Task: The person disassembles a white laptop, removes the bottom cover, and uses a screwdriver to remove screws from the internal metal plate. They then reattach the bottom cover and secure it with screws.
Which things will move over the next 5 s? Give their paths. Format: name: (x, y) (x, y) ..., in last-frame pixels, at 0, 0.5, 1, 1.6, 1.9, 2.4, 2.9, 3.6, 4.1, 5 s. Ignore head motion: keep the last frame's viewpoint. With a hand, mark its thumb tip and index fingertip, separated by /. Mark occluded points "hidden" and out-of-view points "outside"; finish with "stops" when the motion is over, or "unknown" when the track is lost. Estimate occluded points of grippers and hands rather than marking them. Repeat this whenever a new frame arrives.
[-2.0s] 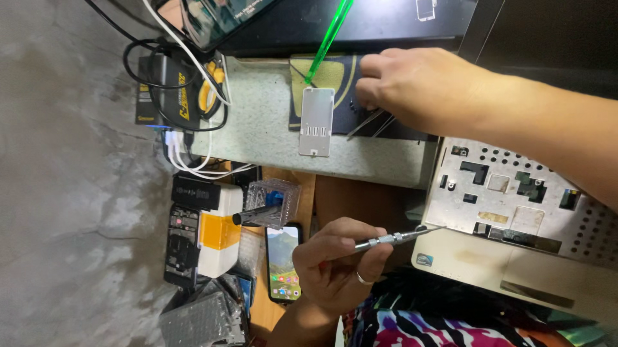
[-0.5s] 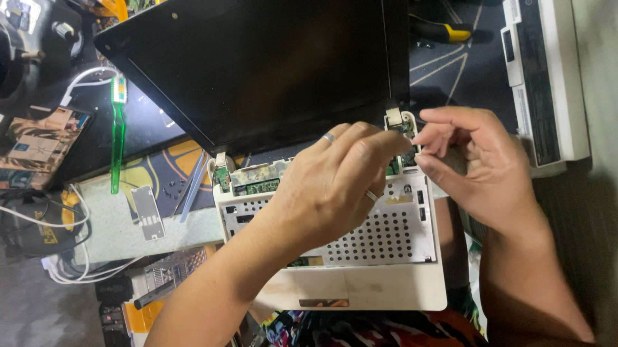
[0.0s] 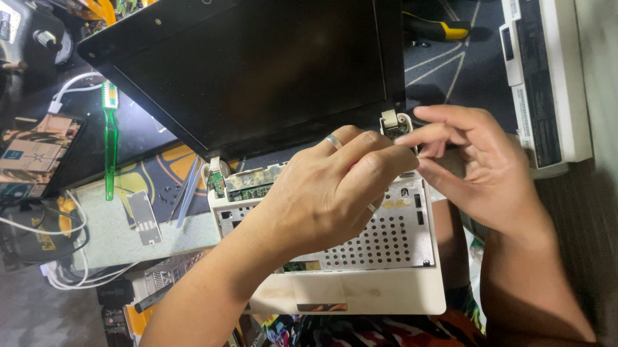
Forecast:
left hand: (381, 178)/(404, 155) (383, 178)/(400, 161) (424, 152)/(425, 145) (406, 156)/(418, 139) (409, 182)/(442, 138) (403, 189)/(453, 139) (391, 173)/(441, 136) (393, 157)/(430, 119) (402, 157)/(427, 124) (404, 158)/(405, 135)
right hand: (416, 166)/(425, 112) (416, 170)/(421, 113) (424, 169)/(428, 114) (415, 165)/(412, 141) (419, 166)/(415, 135) (416, 165)/(416, 135) (415, 160)/(414, 132) (412, 158)/(401, 132) (410, 155)/(400, 128) (401, 160)/(399, 143)

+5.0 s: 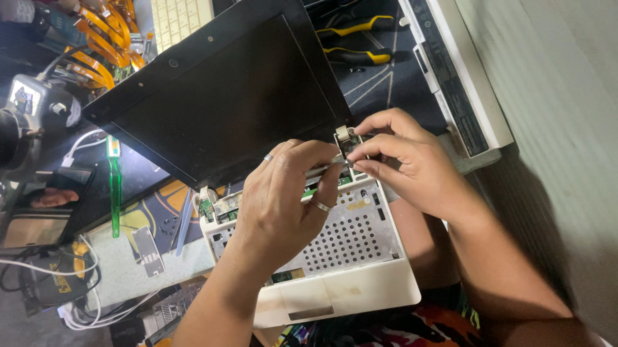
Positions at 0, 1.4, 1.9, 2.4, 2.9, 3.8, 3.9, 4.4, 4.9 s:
silver precision screwdriver with red cap: (322, 170) (126, 336) (221, 327) outside outside outside outside outside outside
white laptop palmrest cover with perforated metal plate: (312, 251) (312, 251) (331, 247) (332, 242) (328, 235) (326, 226) stops
left hand: (343, 167)/(329, 149) outside (223, 290)/(220, 309) (226, 306)/(244, 316) (235, 302)/(245, 318) (162, 331)/(210, 307) (161, 325)/(209, 304) (155, 318)/(207, 294) (161, 317)/(210, 296)
right hand: (357, 170)/(351, 156) (158, 228)/(169, 219) (378, 230)/(374, 201) (401, 269)/(409, 209) (391, 255)/(384, 196) (453, 203)/(410, 164) (457, 202)/(410, 160) (458, 191)/(404, 160) (445, 192)/(409, 148)

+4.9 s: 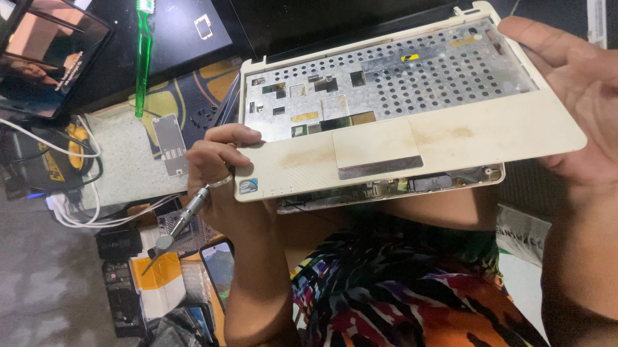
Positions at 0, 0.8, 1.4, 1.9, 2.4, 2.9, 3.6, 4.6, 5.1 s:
silver precision screwdriver with red cap: (185, 217) (324, 272) (284, 242) (364, 198) (353, 218) (291, 287) (289, 274) (296, 273) (305, 268)
white laptop palmrest cover with perforated metal plate: (396, 111) (407, 76) (414, 77) (401, 78) (404, 92) (415, 119) (391, 140) (394, 140) (411, 143)
left hand: (189, 156)/(244, 162) (322, 222)/(328, 206) (270, 206)/(281, 187) (342, 154)/(348, 134) (327, 173)/(340, 157) (294, 217)/(283, 200) (286, 201)/(280, 176) (289, 207)/(294, 178) (292, 211)/(298, 174)
right hand: (588, 53)/(515, 34) (524, 100)/(513, 44) (525, 109)/(518, 52) (529, 129)/(525, 60) (526, 86)/(517, 31) (513, 115)/(502, 56) (499, 118)/(513, 77) (497, 123)/(505, 79) (515, 118)/(506, 120)

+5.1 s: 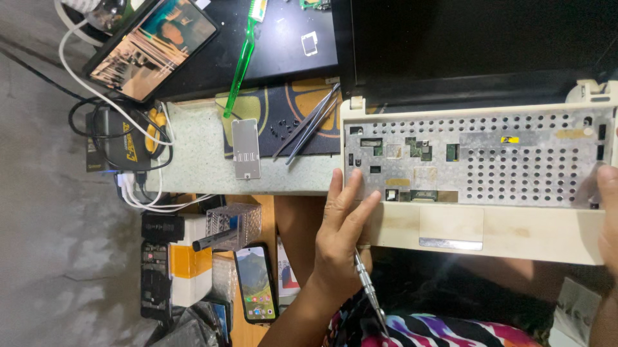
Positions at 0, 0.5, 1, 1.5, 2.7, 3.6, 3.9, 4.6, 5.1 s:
silver precision screwdriver with red cap: (367, 284) (359, 270) (360, 169) (368, 162) (372, 147) (368, 136) (374, 130) (369, 138) (374, 140)
white laptop palmrest cover with perforated metal plate: (478, 178) (481, 177) (477, 181) (471, 186) (469, 179) (468, 174) (471, 171) (457, 176) (452, 179)
left hand: (357, 226)/(375, 193) (348, 218)/(370, 185) (348, 115)/(343, 95) (344, 116)/(341, 98) (344, 122)/(348, 104) (336, 124)/(340, 96) (342, 119)/(343, 100) (343, 119)/(343, 101) (338, 125)/(338, 100)
right hand: (593, 172)/(579, 172) (613, 135)/outside (600, 131)/(604, 98) (600, 124)/(601, 98) (593, 119)/(599, 98) (592, 210)/(583, 178) (600, 210)/(591, 188) (538, 160)/(571, 107) (482, 182)/(533, 122)

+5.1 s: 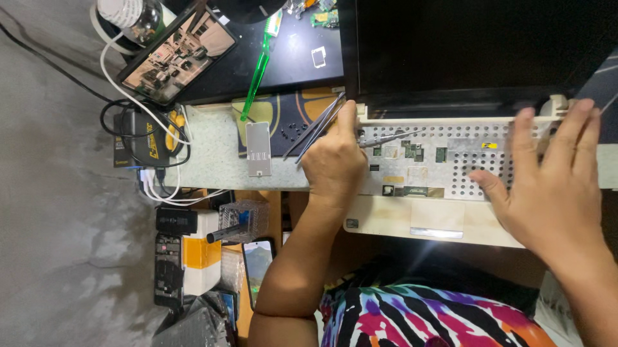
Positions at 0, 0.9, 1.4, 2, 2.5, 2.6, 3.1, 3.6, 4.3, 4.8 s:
silver precision screwdriver with red cap: (380, 141) (376, 141) (378, 143) (375, 145) (374, 159) (372, 163) (365, 182) (362, 213) (294, 165) (316, 130)
white laptop palmrest cover with perforated metal plate: (454, 178) (460, 174) (466, 175) (466, 177) (465, 172) (463, 172) (460, 172) (460, 178) stops
left hand: (347, 126)/(348, 102) (350, 123)/(352, 98) (356, 122)/(357, 101) (355, 123)/(356, 100) (350, 129)/(347, 108) (350, 130)/(350, 110) (349, 172)/(345, 129) (350, 186)/(345, 151) (284, 179)/(280, 168) (337, 139)/(320, 118)
right hand: (482, 182)/(532, 126) (422, 174)/(423, 117) (411, 164)/(402, 119) (382, 125)/(384, 124) (387, 123)/(370, 113) (386, 124)/(371, 114) (387, 120)/(372, 111) (387, 121)/(372, 113) (397, 122)/(374, 113) (393, 124)/(375, 117)

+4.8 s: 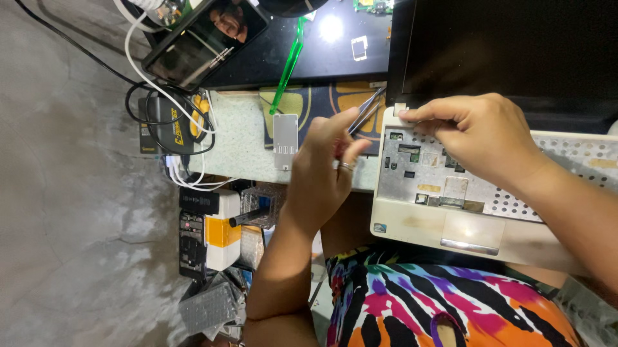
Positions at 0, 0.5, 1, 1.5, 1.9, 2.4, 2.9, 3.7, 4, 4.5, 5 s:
silver precision screwdriver with red cap: (346, 135) (272, 123) (275, 126) (299, 114) (300, 113) (284, 111) (277, 101) (277, 100) (275, 103) (282, 102) (302, 110)
left hand: (367, 146)/(352, 123) (303, 126)/(257, 115) (296, 129)/(239, 109) (316, 119)/(266, 93) (322, 118)/(266, 100) (312, 110)/(242, 97) (335, 116)/(306, 84) (338, 121)/(300, 81) (339, 119)/(303, 85) (337, 122)/(306, 81) (338, 127)/(330, 98)

